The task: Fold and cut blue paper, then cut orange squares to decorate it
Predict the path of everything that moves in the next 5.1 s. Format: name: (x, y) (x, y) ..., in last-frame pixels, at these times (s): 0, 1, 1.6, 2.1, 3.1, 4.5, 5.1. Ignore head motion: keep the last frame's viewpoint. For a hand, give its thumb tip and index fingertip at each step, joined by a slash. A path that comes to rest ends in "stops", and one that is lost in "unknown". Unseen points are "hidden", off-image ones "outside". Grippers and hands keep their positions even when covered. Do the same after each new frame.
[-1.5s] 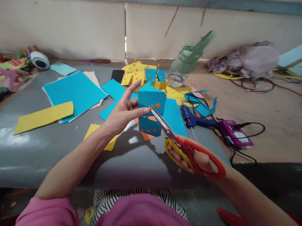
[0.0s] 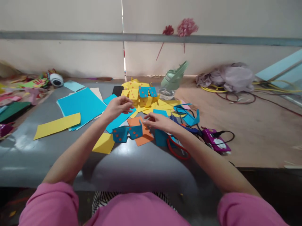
blue paper glasses with orange squares: (128, 133) (140, 108) stops
large blue paper sheet: (81, 106) (81, 106) (81, 106) (81, 106) (79, 100) (99, 113) (114, 133)
left hand: (132, 103)/(132, 104) (126, 124)/(123, 127) (145, 128)/(142, 131) (103, 111)/(104, 110) (101, 111)/(99, 109) (115, 125)/(109, 128) (110, 167)/(116, 163)
right hand: (140, 121)/(142, 120) (156, 103)/(154, 101) (153, 130)/(151, 131) (160, 134)/(161, 137) (135, 141)/(134, 143) (138, 138)/(142, 121) (132, 159)/(126, 150)

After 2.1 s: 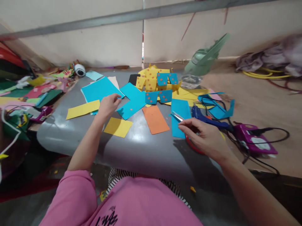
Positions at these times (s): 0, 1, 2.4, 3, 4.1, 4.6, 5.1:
large blue paper sheet: (101, 90) (99, 88) (111, 96) (130, 120) hidden hidden (133, 119)
left hand: (121, 100)/(122, 99) (119, 100)/(117, 98) (132, 112)/(126, 115) (125, 151)/(131, 148) unknown
right hand: (180, 125)/(181, 129) (151, 130)/(150, 132) (155, 127)/(161, 110) (148, 144)/(142, 135) unknown

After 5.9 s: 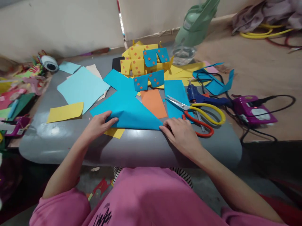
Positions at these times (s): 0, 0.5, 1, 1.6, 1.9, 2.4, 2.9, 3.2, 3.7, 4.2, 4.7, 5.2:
left hand: (117, 118)/(106, 122) (121, 112)/(113, 116) (123, 108)/(118, 110) (122, 109)/(118, 110) (122, 111)/(117, 112) (121, 110)/(117, 111) (122, 109)/(118, 109) (124, 108)/(119, 109) (121, 107)/(122, 100) (126, 112)/(139, 107) (130, 113)/(138, 107) (148, 126)/(140, 105)
right hand: (159, 125)/(164, 129) (159, 125)/(167, 130) (160, 126)/(169, 131) (163, 127)/(165, 124) (163, 135)/(159, 130) (163, 136)/(159, 131) (163, 135)/(159, 130) (163, 135)/(159, 130) (163, 134)/(160, 131) (162, 133)/(160, 130) (162, 133)/(160, 130) (166, 137)/(167, 132)

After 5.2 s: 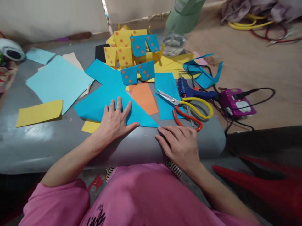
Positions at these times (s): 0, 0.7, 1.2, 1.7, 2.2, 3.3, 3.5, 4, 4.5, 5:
large blue paper sheet: (114, 105) (114, 103) (114, 104) (113, 105) (114, 105) (117, 108) (117, 109) (114, 107) (103, 109) (112, 110)
left hand: (138, 123)/(129, 101) (139, 123)/(129, 101) (140, 123)/(129, 101) (142, 122)/(129, 100) (143, 123)/(129, 99) (131, 119)/(121, 99) (121, 118)/(111, 99) (88, 112)/(80, 98) (143, 130)/(142, 119) (109, 103)/(110, 108)
right hand: (157, 133)/(158, 128) (158, 125)/(160, 128) (164, 129)/(159, 124) (157, 135)/(154, 127) (158, 143)/(161, 131) (151, 134)/(153, 123) (151, 134)/(153, 122) (152, 134)/(154, 124) (149, 119)/(146, 127) (140, 123)/(145, 127)

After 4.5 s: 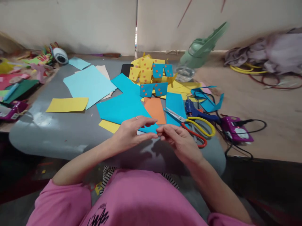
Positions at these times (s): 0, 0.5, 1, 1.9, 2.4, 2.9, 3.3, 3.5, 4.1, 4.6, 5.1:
large blue paper sheet: (126, 110) (131, 113) (127, 105) (123, 103) (128, 111) (140, 115) (137, 132) (144, 138) (155, 119) (160, 84) (137, 94)
left hand: (155, 133)/(155, 124) (130, 107)/(128, 111) (131, 117)/(130, 120) (110, 92)/(111, 93) (115, 97)/(119, 96) (125, 102)/(128, 103) (131, 107)/(127, 115) (139, 111)/(134, 119) (138, 116)/(131, 125) (102, 88)/(123, 104) (121, 95)/(127, 93)
right hand: (163, 124)/(157, 131) (153, 128)/(155, 133) (150, 122)/(152, 123) (165, 107)/(165, 107) (170, 102)/(171, 112) (152, 101)/(152, 95) (144, 104)/(146, 96) (141, 97)/(142, 96) (164, 72)/(169, 73) (157, 106)/(147, 92) (156, 86)/(151, 79)

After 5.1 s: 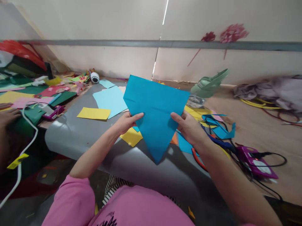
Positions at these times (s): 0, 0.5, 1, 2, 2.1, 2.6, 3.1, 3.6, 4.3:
large blue paper sheet: (156, 114) (165, 105) (150, 142) (149, 147) (149, 145) (150, 143) (152, 134) (148, 131) (151, 132)
left hand: (144, 113)/(146, 112) (130, 105)/(127, 105) (126, 142)/(132, 142) (123, 148)/(134, 144) (124, 148)/(134, 143) (123, 145)/(134, 140) (130, 139)/(133, 138) (130, 129)/(121, 134) (131, 128)/(124, 133)
right hand: (173, 110)/(167, 104) (185, 112)/(188, 109) (165, 155)/(159, 149) (153, 137)/(151, 127) (153, 130)/(153, 124) (160, 127)/(154, 122) (163, 151)/(159, 146) (160, 138)/(170, 147) (162, 140)/(167, 146)

